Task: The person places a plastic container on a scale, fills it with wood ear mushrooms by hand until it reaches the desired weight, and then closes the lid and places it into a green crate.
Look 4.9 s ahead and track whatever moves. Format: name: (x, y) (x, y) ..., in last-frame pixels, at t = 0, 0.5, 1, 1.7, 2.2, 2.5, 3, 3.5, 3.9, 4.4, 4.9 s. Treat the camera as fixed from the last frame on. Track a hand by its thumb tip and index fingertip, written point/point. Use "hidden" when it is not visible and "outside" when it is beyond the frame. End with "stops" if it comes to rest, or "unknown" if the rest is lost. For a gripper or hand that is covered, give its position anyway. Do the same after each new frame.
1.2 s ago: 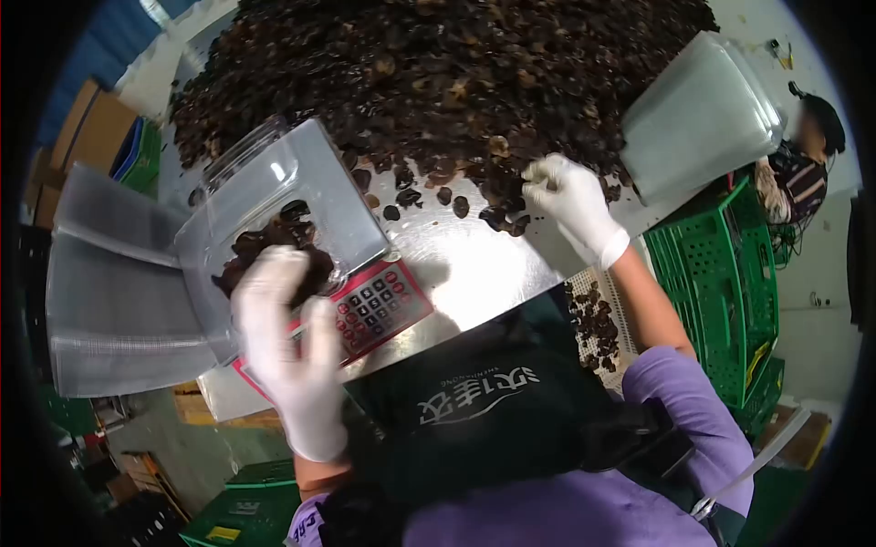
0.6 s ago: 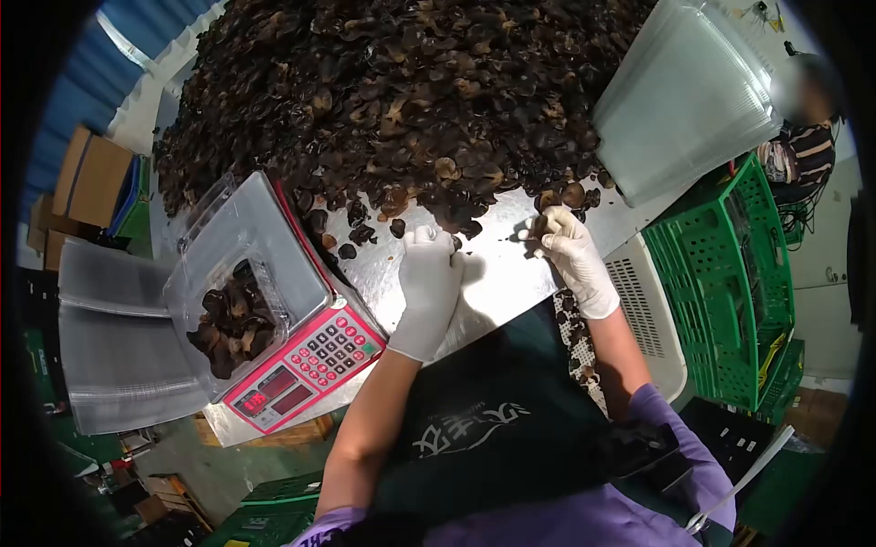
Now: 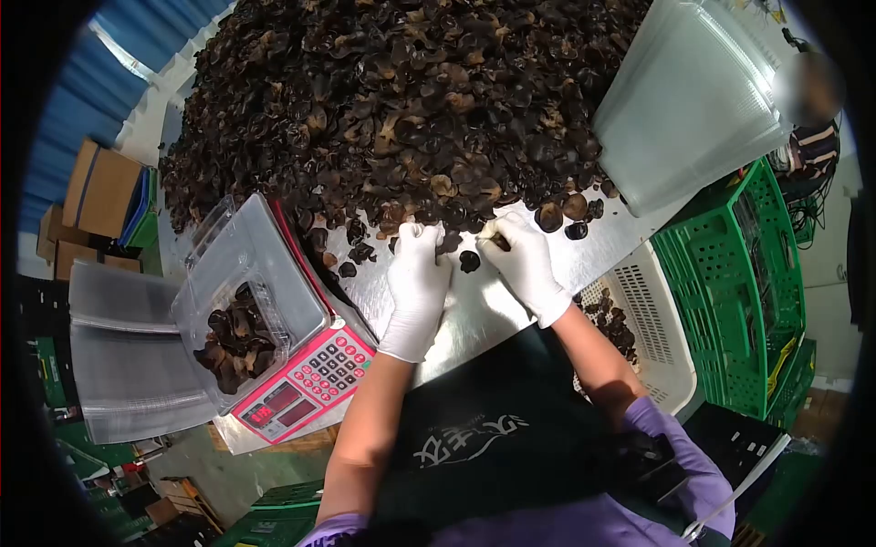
handful of dark wood ear mushrooms: (446, 242) (436, 218) (391, 240) (201, 349) hidden hidden hidden hidden hidden hidden hidden
handful of dark wood ear mushrooms: hidden hidden hidden hidden hidden (456, 248) (480, 231) (511, 213) (495, 212) (217, 324) hidden
few dark wood ear mushroom pieces: hidden hidden hidden hidden hidden hidden (414, 258) (421, 259) (428, 259) (207, 359) hidden
left hand: (437, 257)/(434, 241) (434, 235)/(424, 205) (388, 246)/(379, 226) (203, 355)/(194, 334) (273, 379)/(268, 361) (440, 354)/(434, 331) (461, 286)/(448, 261) (422, 274)/(416, 261) (419, 271)/(420, 260) (212, 358)/(200, 352) (216, 385)/(202, 375)
right hand: (483, 245)/(484, 236) (476, 216)/(466, 205) (552, 279)/(545, 256) (235, 338)/(229, 315) (452, 238)/(447, 198) (476, 264)/(462, 237) (488, 259)/(492, 216) (506, 219)/(499, 206) (488, 222)/(481, 204) (229, 338)/(208, 312) (479, 219)/(477, 211)

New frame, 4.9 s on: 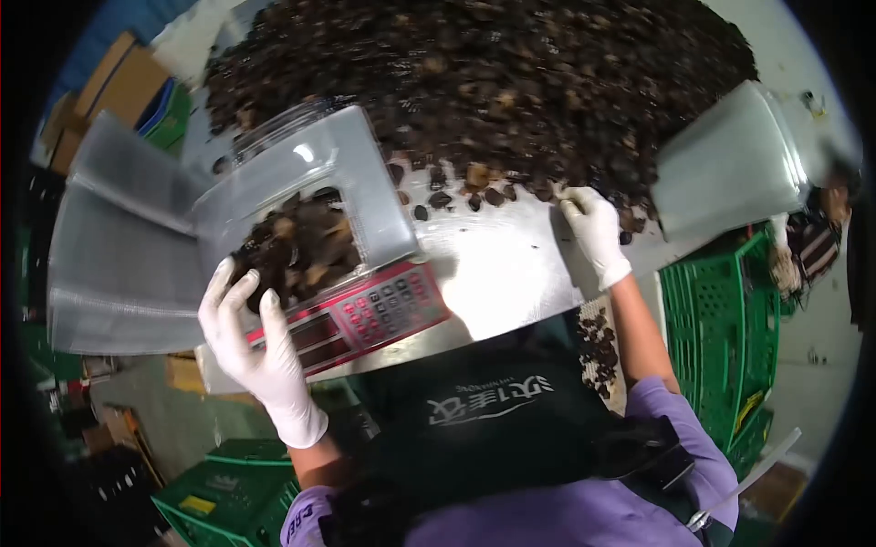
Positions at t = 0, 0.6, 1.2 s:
left hand: (268, 294)/(256, 277) (550, 278)/(539, 236) (504, 330)/(512, 318)
right hand: (563, 202)/(561, 195) (565, 202)/(568, 205) (542, 216)/(540, 209)

